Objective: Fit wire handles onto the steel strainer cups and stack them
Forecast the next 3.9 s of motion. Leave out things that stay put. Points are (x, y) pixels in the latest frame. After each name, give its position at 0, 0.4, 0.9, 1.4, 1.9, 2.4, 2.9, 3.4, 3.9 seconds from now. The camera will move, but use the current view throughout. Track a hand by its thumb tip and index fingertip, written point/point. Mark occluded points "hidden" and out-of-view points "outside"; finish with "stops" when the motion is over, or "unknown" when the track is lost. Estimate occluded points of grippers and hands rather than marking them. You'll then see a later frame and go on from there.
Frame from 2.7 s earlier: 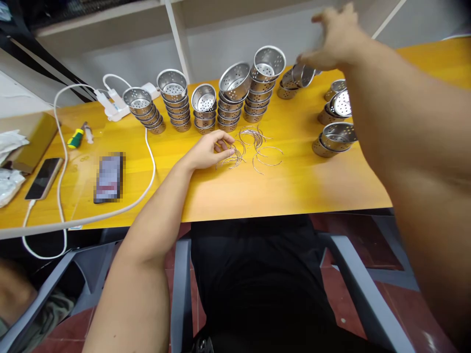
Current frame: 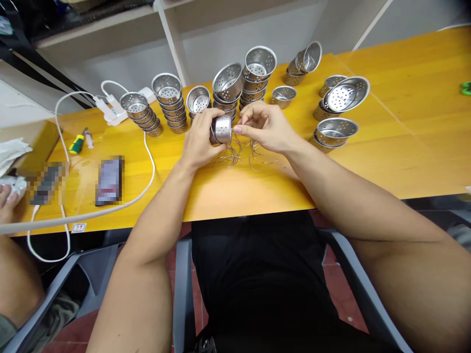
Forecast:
perforated steel strainer cup: (223, 128) (224, 135) (211, 74) (193, 94) (193, 100) stops
perforated steel strainer cup: (213, 134) (214, 143) (219, 145) (219, 151) (219, 145) (221, 139) (220, 149) (220, 146) (222, 139)
left hand: (231, 145)/(224, 119) (236, 149)/(223, 135) (234, 158)/(224, 134) (236, 163)/(226, 143) (233, 161)/(223, 132) (227, 160)/(221, 130) (223, 152)/(227, 150) (224, 160)/(224, 140) (224, 155)/(223, 136)
right hand: (235, 130)/(242, 126) (239, 157)/(244, 141) (215, 93)/(208, 91) (206, 101)/(206, 104) (215, 119)/(209, 123) (228, 158)/(219, 155) (232, 161)/(233, 157) (227, 159)/(233, 155) (240, 142)/(247, 133)

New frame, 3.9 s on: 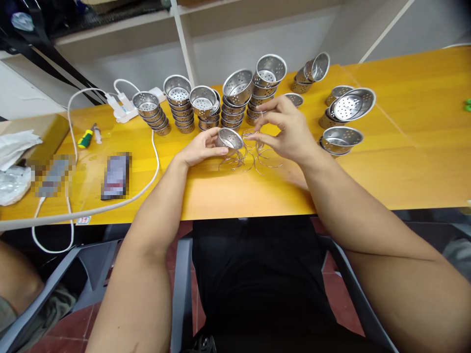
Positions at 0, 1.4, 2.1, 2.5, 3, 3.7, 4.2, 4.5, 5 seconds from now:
perforated steel strainer cup: (230, 140) (207, 88) stops
perforated steel strainer cup: (294, 100) hidden (285, 113) (232, 136) (229, 135) (232, 133) (236, 138) (252, 73) (238, 77)
left hand: (231, 156)/(230, 138) (208, 115)/(200, 122) (226, 136)/(204, 148) (239, 151)/(237, 137) (239, 156)/(232, 126) (242, 153)/(232, 123) (240, 152)/(235, 134) (239, 160)/(237, 143) (239, 157)/(235, 146)
right hand: (248, 144)/(254, 136) (223, 88)/(216, 71) (284, 115)/(289, 110) (241, 152)/(244, 150) (232, 150)/(237, 148) (245, 140)/(251, 139) (247, 156)/(244, 143) (253, 89)/(244, 87) (244, 85)/(235, 61)

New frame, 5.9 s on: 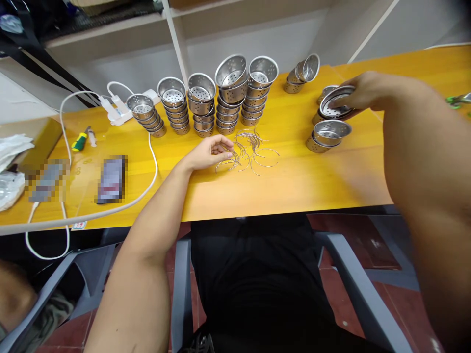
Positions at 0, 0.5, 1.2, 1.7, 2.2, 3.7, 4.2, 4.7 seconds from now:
perforated steel strainer cup: (338, 102) (287, 107) (228, 128) (229, 135) (226, 144) (285, 34) (268, 60) (268, 60)
perforated steel strainer cup: hidden (267, 116) (218, 133) (218, 138) (214, 151) (221, 143) (222, 138) (218, 136)
perforated steel strainer cup: hidden (255, 120) (228, 133) (211, 141) (209, 161) hidden hidden hidden
left hand: (237, 158)/(231, 149) (237, 163)/(234, 126) (233, 143)/(226, 117) (236, 155)/(229, 128) (228, 161)/(226, 149) (232, 155)/(223, 132) (232, 154)/(226, 127) (234, 157)/(221, 124)
right hand: (333, 111)/(333, 107) (267, 114)/(260, 103) (221, 138)/(221, 132) (231, 137)/(224, 125) (235, 160)/(237, 152) (273, 65)/(273, 59) (264, 95)/(262, 83) (229, 159)/(217, 132)

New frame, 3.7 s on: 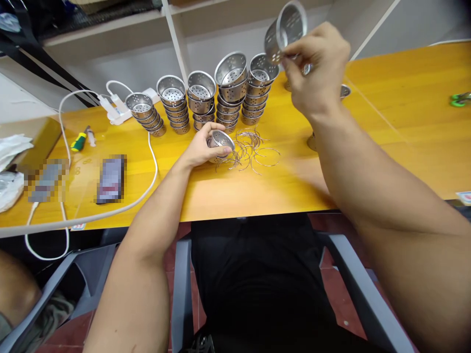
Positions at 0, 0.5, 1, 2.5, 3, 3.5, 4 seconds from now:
perforated steel strainer cup: (286, 31) (269, 58) stops
perforated steel strainer cup: (221, 143) (222, 138) (218, 136) (223, 137) (183, 55) (170, 83) (170, 83)
perforated steel strainer cup: hidden hidden hidden (218, 152) (217, 153) (220, 149) (226, 137)
left hand: (232, 155)/(223, 131) (232, 153)/(226, 127) (234, 157)/(221, 124) (227, 135)/(222, 132) (219, 158)/(227, 139) (227, 162)/(222, 133) (237, 158)/(228, 114)
right hand: (273, 63)/(274, 58) (264, 94)/(263, 82) (229, 159)/(217, 131) (239, 157)/(239, 143) (190, 82)/(195, 92) (174, 73)/(165, 54) (230, 156)/(221, 148)

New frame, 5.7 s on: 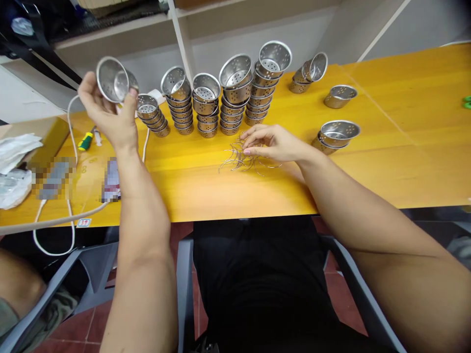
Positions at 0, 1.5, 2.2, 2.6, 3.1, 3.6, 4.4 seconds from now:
perforated steel strainer cup: (116, 80) (143, 103) stops
perforated steel strainer cup: (339, 132) (248, 142) (231, 131) (231, 133) (232, 136) (214, 72) (207, 77)
perforated steel strainer cup: hidden (238, 146) (221, 134) (220, 135) (220, 143) (212, 140) (215, 130)
perforated steel strainer cup: hidden (230, 149) (214, 136) (214, 137) hidden hidden (214, 140)
left hand: (212, 118)/(188, 106) (242, 165)/(248, 125) (238, 153)/(232, 119) (238, 154)/(232, 120) (235, 147)/(233, 134) (216, 139)/(222, 125) (220, 150)/(214, 118)
right hand: (243, 157)/(243, 152) (234, 165)/(238, 126) (235, 145)/(239, 136) (238, 148)/(245, 138) (243, 154)/(241, 139) (217, 88)/(224, 96) (226, 91)/(216, 87)

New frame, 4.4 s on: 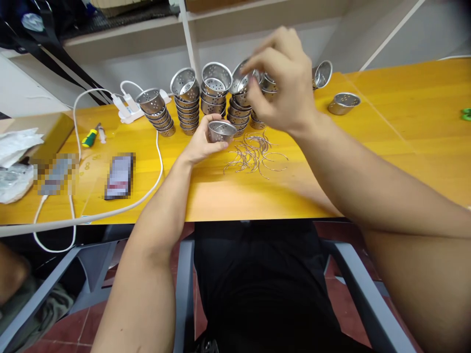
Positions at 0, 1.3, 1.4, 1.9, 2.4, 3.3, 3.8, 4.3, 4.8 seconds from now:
perforated steel strainer cup: (222, 130) (245, 75) stops
perforated steel strainer cup: (219, 140) (232, 141) (232, 140) (234, 142) (128, 69) (146, 89) (145, 92) (147, 92) (157, 106)
left hand: (226, 150)/(220, 118) (233, 161)/(232, 129) (233, 161)/(232, 128) (236, 162)/(235, 130) (145, 88)/(153, 71) (163, 98)/(153, 84) (171, 109)/(135, 91) (175, 111)/(143, 86) (182, 109)/(166, 88)
right hand: (237, 91)/(227, 87) (238, 154)/(238, 147) (238, 153)/(240, 147) (243, 154)/(248, 148) (250, 161)/(253, 157) (247, 161)/(253, 155) (246, 162)/(251, 154) (259, 122)/(266, 124) (299, 95)/(302, 85)

